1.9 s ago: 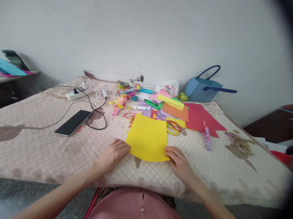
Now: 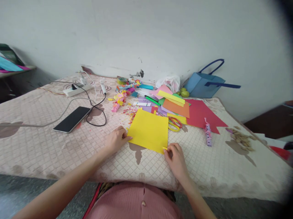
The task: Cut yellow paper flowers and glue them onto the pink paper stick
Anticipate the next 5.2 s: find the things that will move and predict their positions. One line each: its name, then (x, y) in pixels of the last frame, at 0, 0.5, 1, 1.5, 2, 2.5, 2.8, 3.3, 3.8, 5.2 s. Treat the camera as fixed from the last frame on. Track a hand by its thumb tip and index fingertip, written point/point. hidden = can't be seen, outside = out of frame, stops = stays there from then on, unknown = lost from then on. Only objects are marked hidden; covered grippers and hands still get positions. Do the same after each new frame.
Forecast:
left hand: (131, 138)/(124, 139) (131, 137)/(125, 139) (130, 137)/(125, 139) (131, 139)/(125, 141) (131, 139)/(124, 141) (130, 139)/(124, 140) (130, 140)/(124, 140) (127, 143)/(127, 143) (128, 138)/(124, 141) (130, 143)/(143, 143)
right hand: (166, 150)/(167, 153) (167, 150)/(168, 154) (166, 151)/(167, 146) (166, 151)/(167, 147) (165, 149)/(167, 150) (166, 150)/(168, 153) (165, 150)/(168, 153) (165, 160)/(165, 159) (165, 153)/(167, 157) (165, 155)/(153, 147)

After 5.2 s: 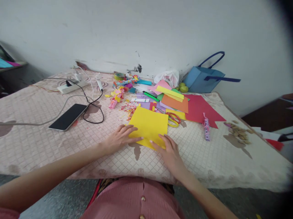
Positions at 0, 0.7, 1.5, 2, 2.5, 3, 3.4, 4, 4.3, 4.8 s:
large yellow paper sheet: (149, 127) (148, 127) (148, 129) (148, 128) (147, 129) (162, 126) (170, 125) (148, 130) (137, 125) (132, 126)
left hand: (129, 139)/(141, 139) (123, 144)/(136, 144) (111, 142)/(121, 137) (132, 159)/(142, 144) (131, 130)/(131, 124) (127, 126)/(129, 124) (136, 107)/(139, 104) (128, 117)/(128, 114) (119, 118)/(115, 111) (138, 147)/(148, 145)
right hand: (164, 150)/(151, 143) (165, 154)/(151, 149) (176, 164)/(167, 154) (168, 163)/(161, 150) (165, 127)/(168, 124) (177, 127)/(176, 124) (184, 126)/(183, 124) (163, 121)/(161, 117) (152, 121)/(152, 117) (170, 119)/(174, 116)

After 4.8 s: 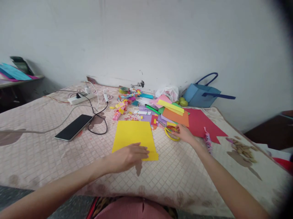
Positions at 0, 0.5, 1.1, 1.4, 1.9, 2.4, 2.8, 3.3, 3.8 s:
scissors with yellow and red handles: (170, 130) (171, 130) (175, 136) stops
left hand: (141, 161)/(151, 159) (144, 172)/(155, 159) (145, 164)/(158, 164) (146, 164)/(158, 162) (145, 170)/(154, 165) (123, 177)/(136, 161) (108, 176)/(121, 162) (103, 178)/(116, 164) (102, 177)/(115, 164)
right hand: (172, 133)/(176, 130) (172, 132)/(177, 132) (167, 152)/(163, 147) (161, 168)/(155, 157) (159, 170)/(152, 160) (159, 172)/(152, 159) (159, 172)/(152, 158) (159, 171)/(153, 157) (173, 150)/(169, 141)

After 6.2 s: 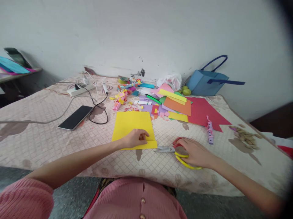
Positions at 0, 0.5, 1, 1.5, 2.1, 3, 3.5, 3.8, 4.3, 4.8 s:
scissors with yellow and red handles: (176, 151) (175, 151) (176, 151) (176, 149) (176, 150) (174, 149) (173, 150) (170, 149) (169, 150) (167, 150)
left hand: (147, 142)/(149, 137) (147, 148)/(157, 146) (147, 148)/(157, 146) (147, 147)/(159, 144) stops
right hand: (179, 156)/(176, 147) (179, 156)/(176, 148) (179, 156)/(176, 148) (179, 155)/(177, 148) (180, 154)/(178, 148) (177, 155)/(176, 147) (177, 155)/(176, 147) (174, 154)/(173, 147) (173, 155)/(173, 148) (172, 155)/(171, 148)

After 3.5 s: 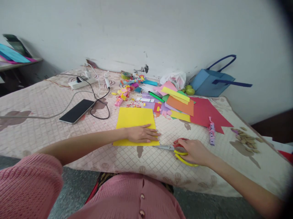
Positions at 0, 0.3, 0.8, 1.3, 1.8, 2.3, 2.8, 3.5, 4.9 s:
scissors with yellow and red handles: (175, 149) (172, 148) (171, 149) (169, 149) (169, 149) (168, 149) (167, 148) stops
left hand: (150, 143)/(160, 142) (150, 143)/(160, 142) (150, 143)/(160, 142) (150, 143)/(160, 142) (151, 142)/(161, 141) (151, 142)/(161, 141) (152, 141)/(162, 140) (145, 142)/(154, 140) (145, 140)/(155, 139)
right hand: (178, 154)/(177, 146) (175, 153)/(174, 146) (174, 154)/(174, 147) (173, 154)/(172, 147) (173, 155)/(172, 147) (172, 154)/(170, 147) (170, 154)/(170, 146) (169, 154)/(169, 146) (167, 155)/(168, 147)

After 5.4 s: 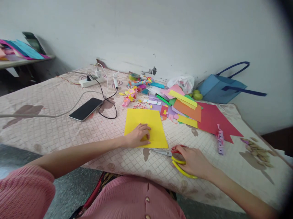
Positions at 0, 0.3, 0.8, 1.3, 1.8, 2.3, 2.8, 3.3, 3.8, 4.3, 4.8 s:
scissors with yellow and red handles: (173, 155) (173, 156) (172, 153) (168, 153) (167, 152) (166, 152) (165, 151) (164, 152) (163, 151) (162, 151) (160, 150)
left hand: (150, 143)/(148, 140) (149, 141)/(147, 140) (150, 140)/(148, 138) (143, 142)/(153, 143) unknown
right hand: (175, 161)/(175, 153) (176, 162)/(176, 154) (174, 160)/(174, 152) (171, 159)/(171, 150) (170, 157)/(170, 149) (169, 157)/(169, 148) (168, 157)/(168, 149) (168, 158)/(167, 149) (165, 157)/(165, 148) stops

